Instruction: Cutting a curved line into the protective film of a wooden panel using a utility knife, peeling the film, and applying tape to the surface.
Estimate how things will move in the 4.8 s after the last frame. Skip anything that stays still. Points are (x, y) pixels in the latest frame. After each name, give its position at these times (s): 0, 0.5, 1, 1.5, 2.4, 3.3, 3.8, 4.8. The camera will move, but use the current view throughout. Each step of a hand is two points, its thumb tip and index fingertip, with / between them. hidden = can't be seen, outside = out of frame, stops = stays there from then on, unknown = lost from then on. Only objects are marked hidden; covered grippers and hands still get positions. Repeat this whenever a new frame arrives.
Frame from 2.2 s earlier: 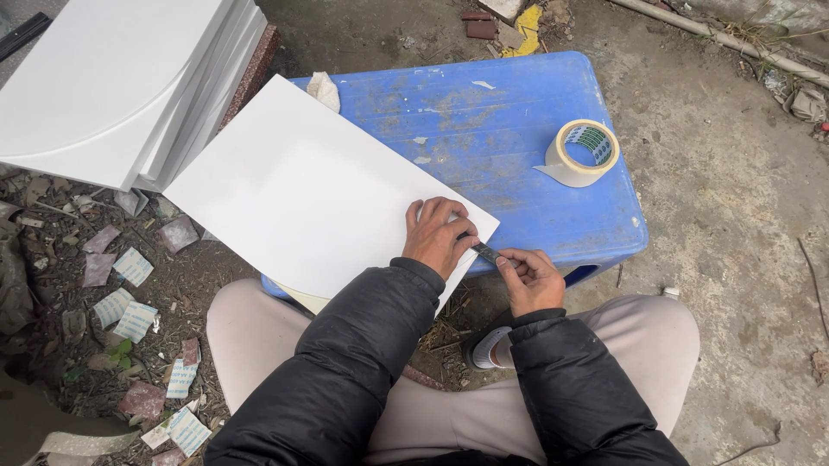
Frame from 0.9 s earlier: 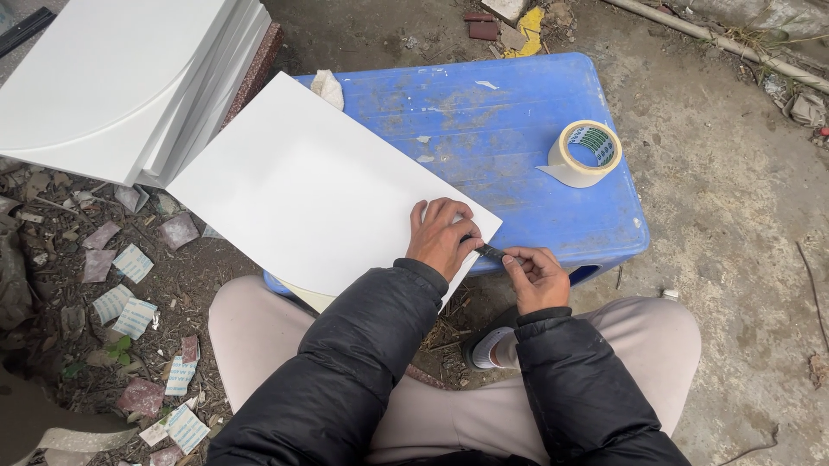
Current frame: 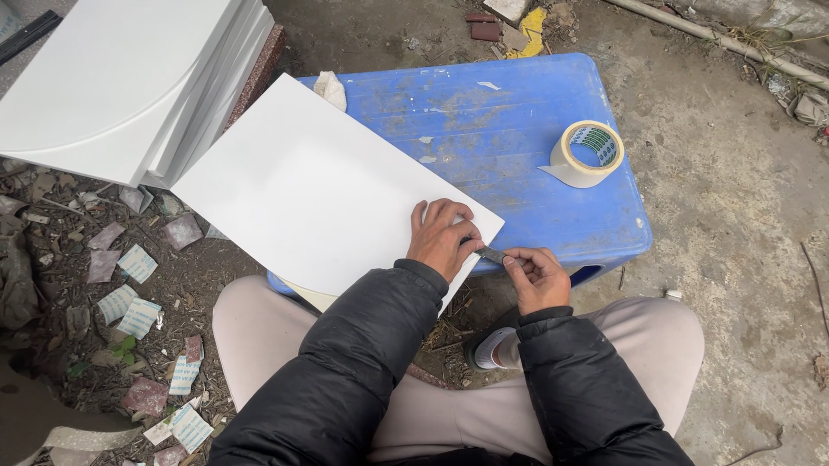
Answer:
dark utility knife blade: (494, 255) (491, 255) (490, 256) (491, 258) (488, 258) (488, 259) (494, 261) (468, 256)
left hand: (481, 243)/(473, 243) (479, 243)/(471, 243) (478, 243)/(470, 244) (479, 246)/(470, 246) (477, 245)/(468, 245) (476, 247)/(467, 248) (464, 239)/(469, 232) (460, 247)/(453, 239)
right hand: (511, 256)/(510, 252) (510, 256)/(509, 251) (510, 257)/(508, 253) (510, 259)/(509, 255) (507, 258)/(505, 254) (504, 262)/(503, 257) (523, 264)/(521, 261) (489, 266)/(489, 259)

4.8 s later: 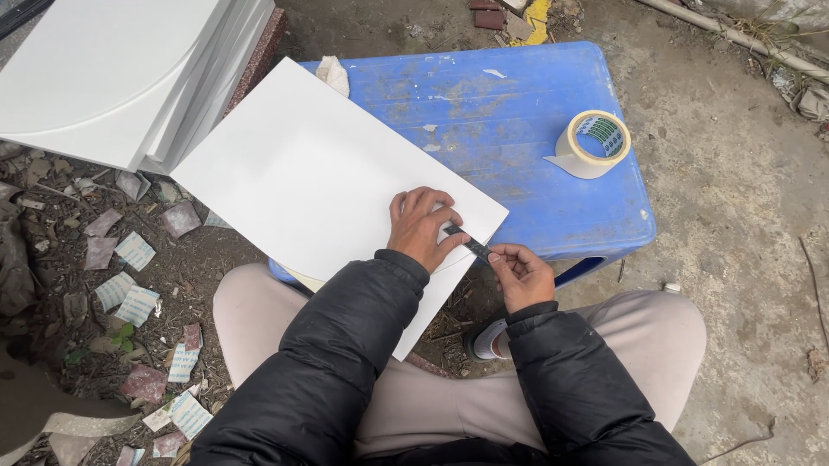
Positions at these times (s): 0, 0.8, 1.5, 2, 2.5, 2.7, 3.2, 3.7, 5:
dark utility knife blade: (473, 245) (475, 249) (476, 253) (482, 258) (480, 257) (481, 259) (482, 253) (507, 240) (517, 235)
left hand: (465, 236)/(458, 227) (466, 239)/(456, 234) (466, 241)/(456, 238) (467, 244)/(458, 243) (465, 242)/(457, 242) (466, 244)/(456, 244) (464, 237)/(458, 229) (469, 302)/(460, 278) (464, 291)/(446, 276)
right hand: (494, 255)/(493, 249) (498, 257)/(496, 251) (498, 257)/(496, 252) (499, 262)/(499, 256) (501, 258)/(499, 254) (501, 260)/(499, 257) (507, 256)/(503, 253) (529, 254)/(527, 247) (537, 251)/(537, 245)

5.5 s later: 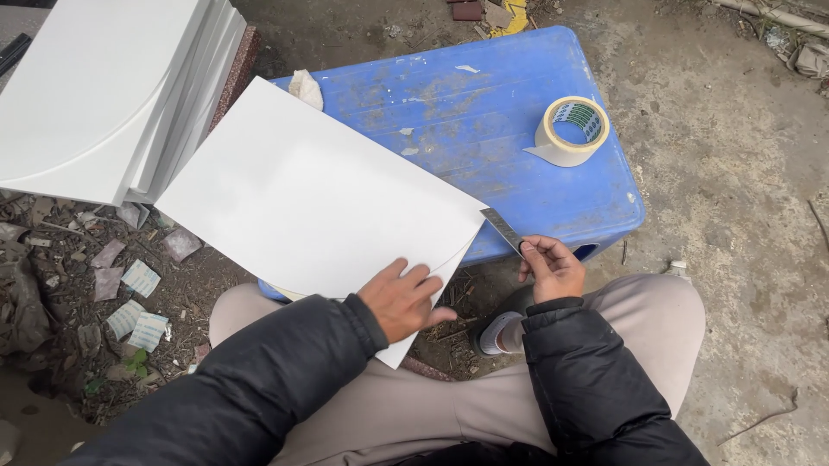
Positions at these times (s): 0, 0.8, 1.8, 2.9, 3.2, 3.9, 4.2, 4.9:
dark utility knife blade: (505, 232) (504, 231) (506, 228) (506, 220) (508, 221) (508, 222) (505, 226) (503, 200)
left hand: (456, 320)/(418, 305) (469, 259)/(454, 234) (436, 263)/(449, 249) (332, 295)/(333, 279) (408, 276)/(406, 275) (351, 297)/(328, 266) (325, 293)/(318, 276) (276, 231)/(274, 250)
right hand: (526, 246)/(525, 240) (525, 245)/(525, 239) (525, 241)/(524, 235) (522, 235)/(522, 229) (524, 235)/(525, 230) (525, 236)/(525, 231) (525, 240)/(525, 233) (523, 215)/(525, 210)

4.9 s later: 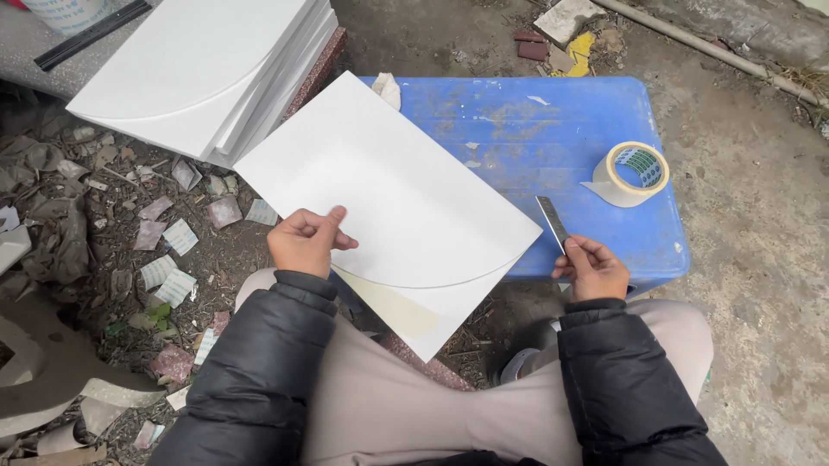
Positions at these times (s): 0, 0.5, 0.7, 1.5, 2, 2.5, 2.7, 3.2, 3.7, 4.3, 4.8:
dark utility knife blade: (553, 224) (564, 177) stops
roll of masking tape: (631, 173) (631, 173) (631, 173) (598, 205) (489, 349) (510, 325) (521, 311) (537, 296) (535, 294) stops
left hand: (344, 208)/(337, 225) (193, 231)/(220, 247) (384, 270)/(368, 240) (477, 359)/(469, 312) (461, 348)/(458, 340) (429, 314)/(423, 315) (402, 305)/(397, 310) (385, 285)/(373, 294) (382, 278)/(370, 288) (383, 278)/(372, 289) (410, 280)/(394, 274)
right hand: (570, 242)/(572, 238) (557, 235)/(558, 226) (545, 241)/(554, 222) (594, 225)/(601, 212) (486, 373)/(490, 361) (485, 327)/(506, 323) (498, 310)/(524, 309) (515, 286)/(549, 299) (512, 281)/(545, 299) stops

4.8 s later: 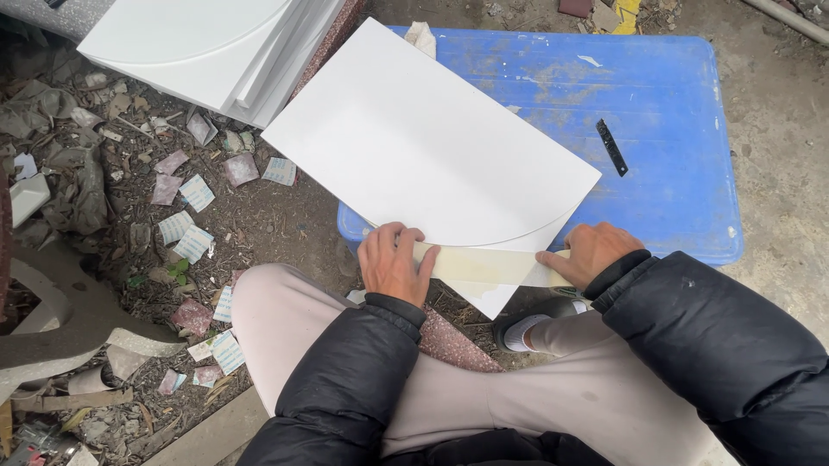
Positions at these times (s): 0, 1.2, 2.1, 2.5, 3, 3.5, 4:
white rectangular panel with curved groove: (431, 160) (431, 160) (418, 171) stops
roll of masking tape: (563, 267) (564, 274) (529, 301) (527, 299) (532, 303) (522, 297) (512, 308)
left hand: (434, 248)/(419, 241) (415, 268)/(403, 270) (385, 257)/(405, 249) (401, 261)/(387, 265) (464, 280)/(446, 291) (471, 290)/(450, 272) (510, 274)/(521, 236)
right hand: (541, 253)/(576, 272) (542, 252)/(564, 274) (510, 280)/(532, 297) (509, 280)/(527, 297) (517, 287)/(541, 300) (510, 278)/(524, 296) (510, 276)/(509, 290)

